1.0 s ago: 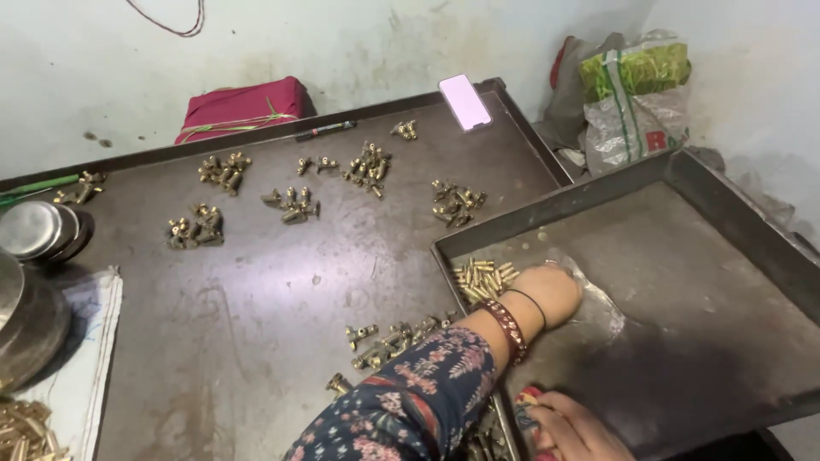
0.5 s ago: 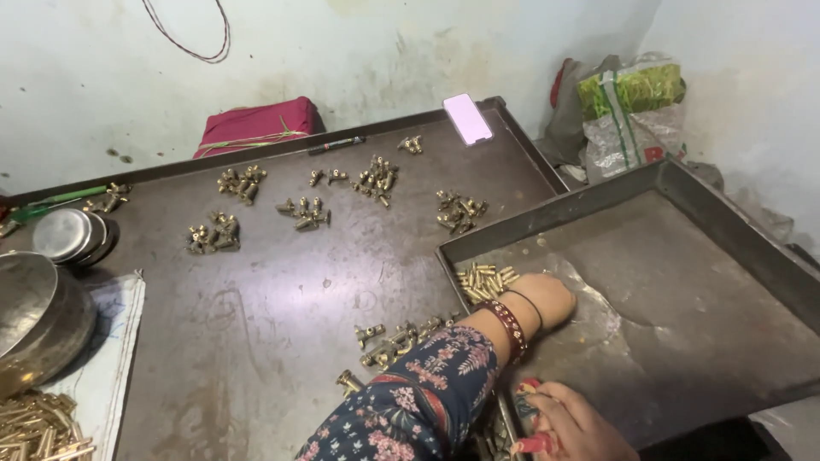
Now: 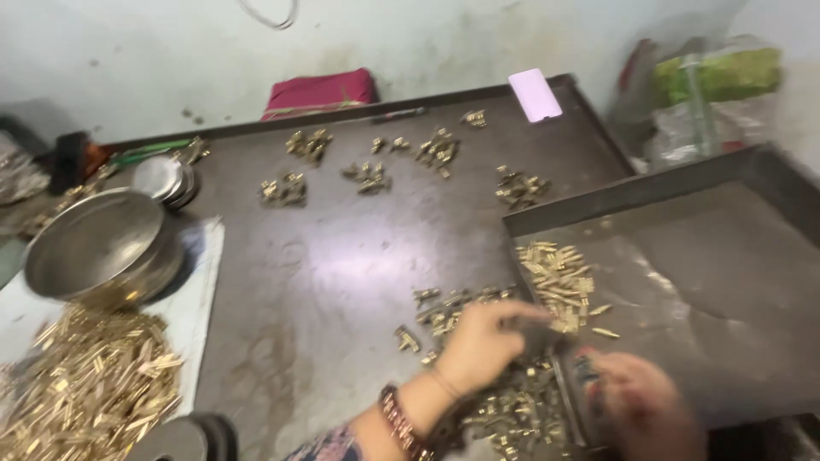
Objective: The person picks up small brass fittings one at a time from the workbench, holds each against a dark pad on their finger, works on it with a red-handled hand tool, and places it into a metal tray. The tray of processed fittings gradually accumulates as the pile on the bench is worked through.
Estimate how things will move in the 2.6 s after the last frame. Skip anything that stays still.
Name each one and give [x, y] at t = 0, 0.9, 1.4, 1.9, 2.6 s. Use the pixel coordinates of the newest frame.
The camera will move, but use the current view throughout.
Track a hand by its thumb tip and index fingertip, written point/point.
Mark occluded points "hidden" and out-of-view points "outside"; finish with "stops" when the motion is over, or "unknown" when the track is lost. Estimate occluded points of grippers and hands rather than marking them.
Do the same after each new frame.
red-handled hand tool: [592, 382] [404, 320] [399, 325] [408, 369] [551, 295]
dark round pad: [536, 337] [328, 375] [332, 376] [357, 404] [389, 330]
small brass fitting: hidden hidden [362, 349] [379, 378] hidden
left hand: [540, 343]/[556, 321] [338, 369]/[341, 355] [334, 372]/[337, 352] [350, 418]/[357, 386] [373, 336]/[385, 312]
right hand: [605, 392]/[595, 366] [394, 323]/[393, 314] [386, 342]/[399, 340] [397, 379]/[405, 369] [535, 304]/[542, 291]

